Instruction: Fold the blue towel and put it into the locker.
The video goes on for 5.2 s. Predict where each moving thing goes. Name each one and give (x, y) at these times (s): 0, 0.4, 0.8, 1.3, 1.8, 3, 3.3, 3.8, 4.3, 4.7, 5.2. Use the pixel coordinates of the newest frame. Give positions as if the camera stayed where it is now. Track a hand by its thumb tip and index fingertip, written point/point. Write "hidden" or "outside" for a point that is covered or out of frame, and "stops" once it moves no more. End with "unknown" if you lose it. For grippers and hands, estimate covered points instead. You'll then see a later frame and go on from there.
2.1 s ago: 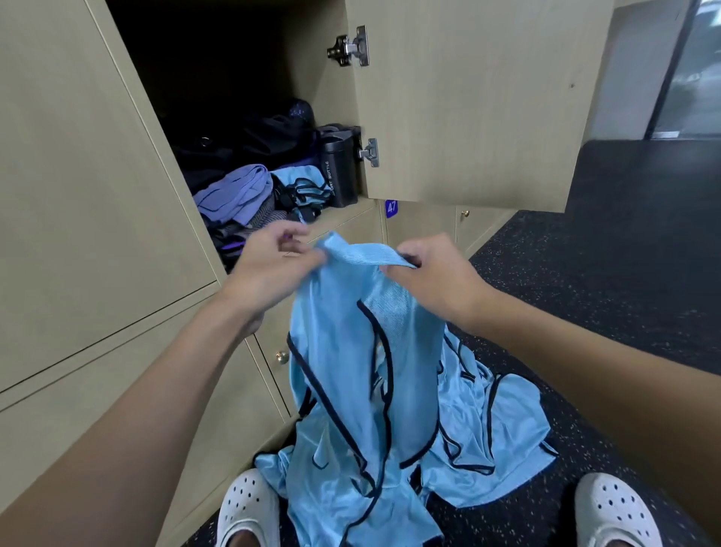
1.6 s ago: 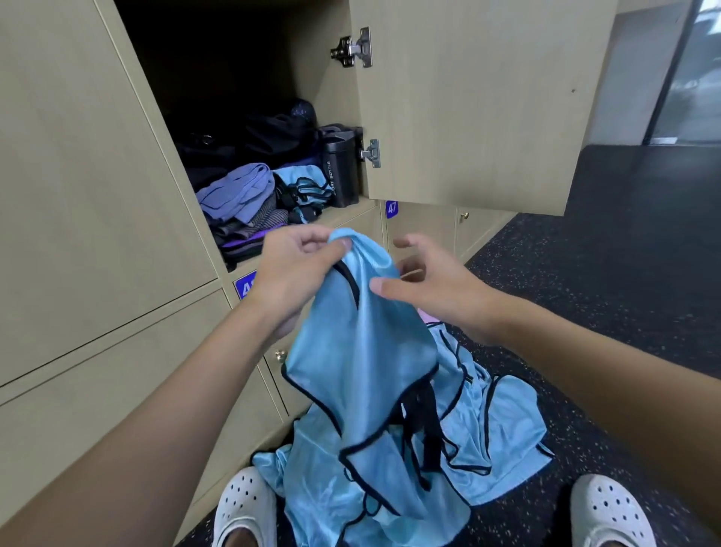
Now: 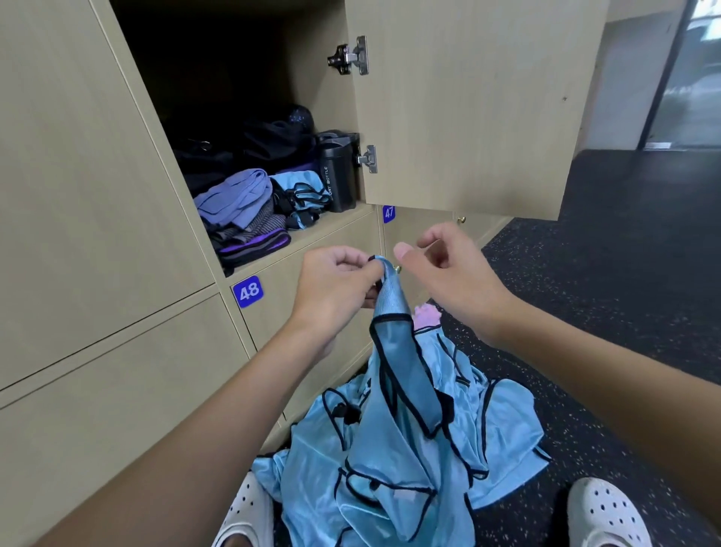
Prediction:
light blue bib with black trim: (403, 406) (387, 388) (409, 389) (405, 388) (412, 408) (421, 402) (420, 393) (431, 389) (408, 407) (418, 375) (397, 392)
left hand: (380, 266)/(378, 274) (348, 245)/(341, 247) (371, 276)/(362, 251) (386, 286)/(377, 249) (389, 275)/(390, 253) (421, 299)/(422, 280) (412, 327)/(419, 324) (332, 350)/(347, 349) (379, 279)/(372, 267) (376, 303)/(377, 303) (355, 242)/(365, 243)
right hand: (395, 244)/(411, 246) (409, 284)/(406, 280) (430, 253)/(437, 238) (415, 249)/(409, 243) (397, 282)/(396, 255) (394, 274)/(389, 265) (433, 221)/(460, 237) (485, 201)/(497, 224) (367, 304)/(396, 316) (423, 260)/(433, 266) (368, 316)/(365, 313)

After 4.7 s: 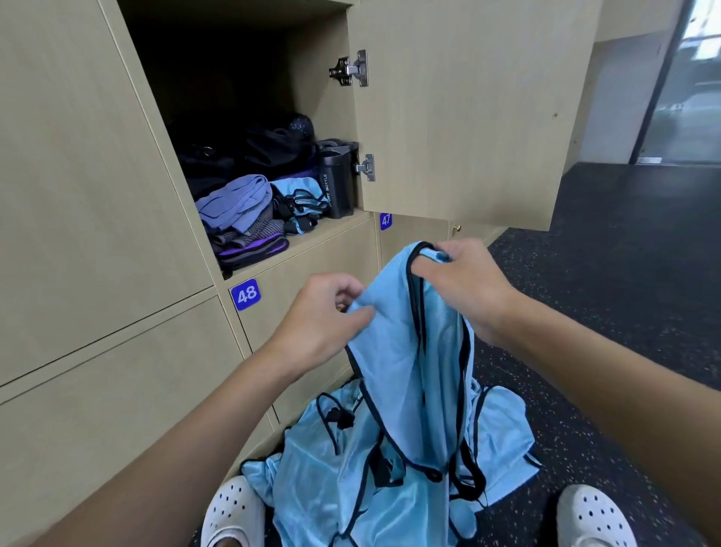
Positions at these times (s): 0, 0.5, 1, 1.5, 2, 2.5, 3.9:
light blue bib with black trim: (411, 378) (390, 393) (402, 400) (406, 396) (404, 392) (389, 399) (395, 374)
left hand: (372, 307)/(373, 308) (352, 248)/(363, 249) (394, 306)/(374, 266) (371, 270)/(370, 278) (365, 259)/(365, 275) (354, 274)/(382, 284) (367, 268)/(376, 247)
right hand: (418, 266)/(428, 272) (364, 320)/(361, 316) (380, 267)/(406, 292) (385, 277)/(388, 255) (399, 268)/(395, 258) (407, 292)/(385, 286) (398, 260)/(398, 273)

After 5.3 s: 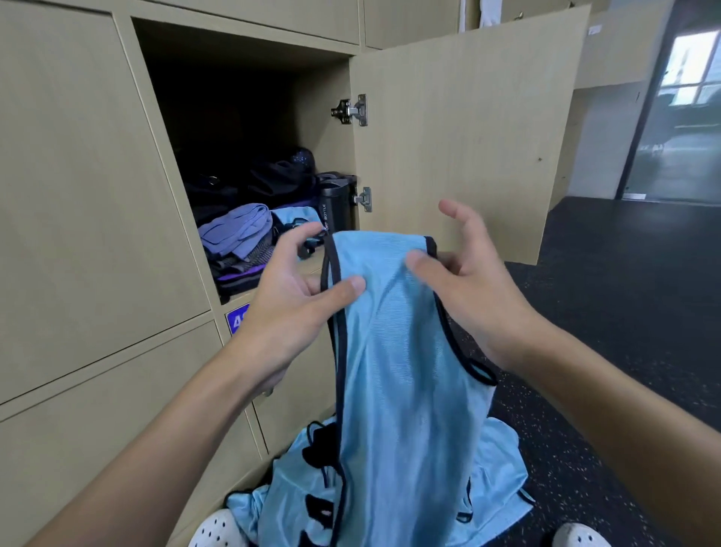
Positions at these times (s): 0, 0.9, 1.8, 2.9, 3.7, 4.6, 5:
light blue bib with black trim: (403, 389) (391, 399) (388, 397) (403, 387) (394, 391) (402, 394) (383, 429)
left hand: (358, 281)/(326, 225) (392, 332)/(331, 245) (376, 307)/(305, 242) (351, 324)/(317, 247) (330, 308)/(344, 290) (352, 320)/(335, 341) (398, 324)/(376, 302)
right hand: (403, 257)/(431, 202) (403, 288)/(433, 201) (393, 309)/(440, 233) (393, 321)/(424, 236) (427, 297)/(419, 295) (416, 311)/(439, 313) (385, 338)/(372, 319)

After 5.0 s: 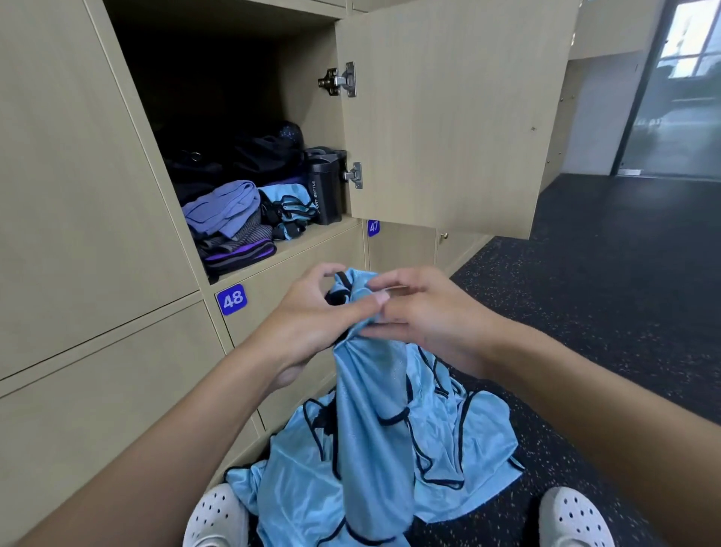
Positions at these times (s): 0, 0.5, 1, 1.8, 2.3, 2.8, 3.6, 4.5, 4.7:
light blue bib with black trim: (372, 400) (358, 364) (367, 349) (392, 322) (375, 310) (378, 299) (310, 208) (274, 206) (270, 209)
left hand: (386, 296)/(364, 275) (325, 238)/(315, 242) (366, 309)/(358, 256) (391, 317)/(329, 200) (378, 315)/(323, 201) (351, 290)/(348, 248) (271, 170)/(255, 153) (269, 205)/(256, 189) (270, 215)/(254, 194)
right hand: (373, 311)/(360, 293) (348, 349)/(368, 247) (371, 322)/(377, 242) (388, 276)/(417, 209) (364, 337)/(370, 262) (364, 279)/(352, 246) (301, 174)/(319, 154) (268, 187)/(268, 176) (267, 192)/(268, 176)

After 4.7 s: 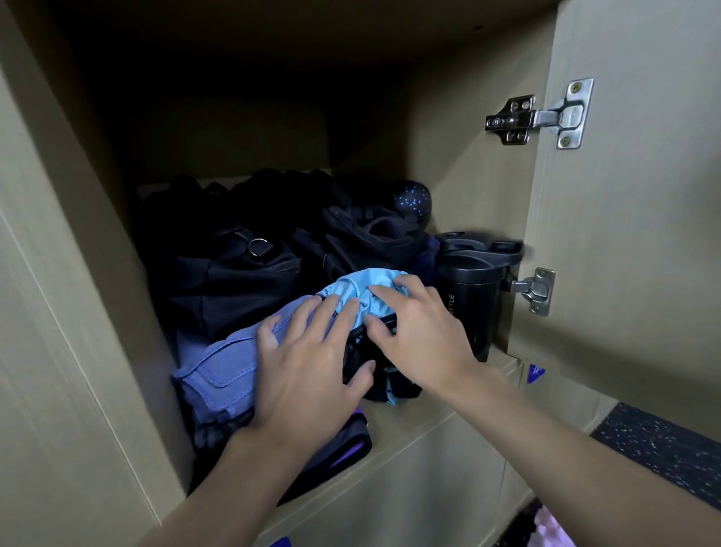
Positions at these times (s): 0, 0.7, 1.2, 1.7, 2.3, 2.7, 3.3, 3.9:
light blue bib with black trim: (363, 299) (361, 304) (363, 295) (382, 276) (382, 276) hidden hidden hidden
left hand: (366, 364)/(345, 313) (364, 366)/(340, 332) (364, 355)/(348, 311) (384, 411)/(372, 356) outside outside outside outside
right hand: (368, 313)/(372, 280) (362, 319)/(367, 283) (363, 306)/(378, 270) (412, 353)/(428, 308) outside outside outside outside

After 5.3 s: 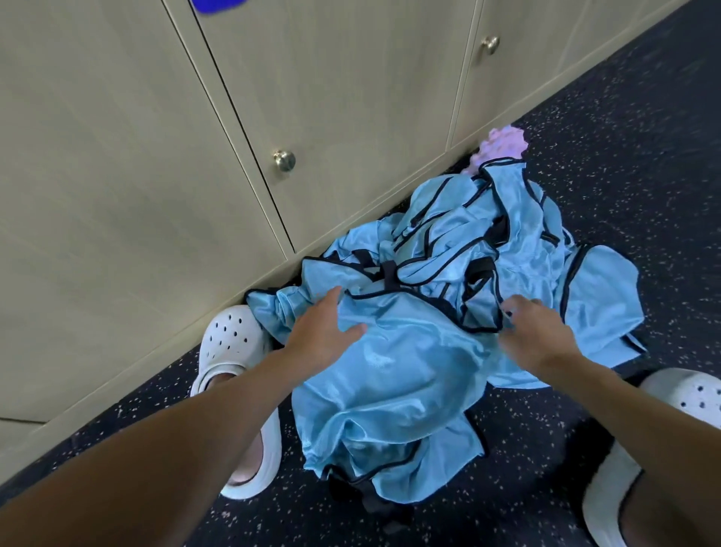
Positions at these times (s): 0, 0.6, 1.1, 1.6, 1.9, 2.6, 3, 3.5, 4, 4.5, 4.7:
light blue bib with black trim: (389, 383) (394, 402) (406, 427) (403, 428) (401, 433) (419, 433) (420, 433) (553, 436) hidden hidden hidden
left hand: (367, 323)/(340, 287) (391, 357)/(396, 306) (390, 395)/(380, 393) (374, 421)/(371, 414) (390, 404)/(371, 418) (435, 378)/(444, 362) (470, 333)/(474, 313) unknown
right hand: (511, 336)/(504, 313) (404, 330)/(391, 321) (378, 360)/(371, 299) (461, 380)/(461, 389) (402, 378)/(405, 345) (488, 406)/(463, 365) (512, 363)/(489, 318) outside unknown

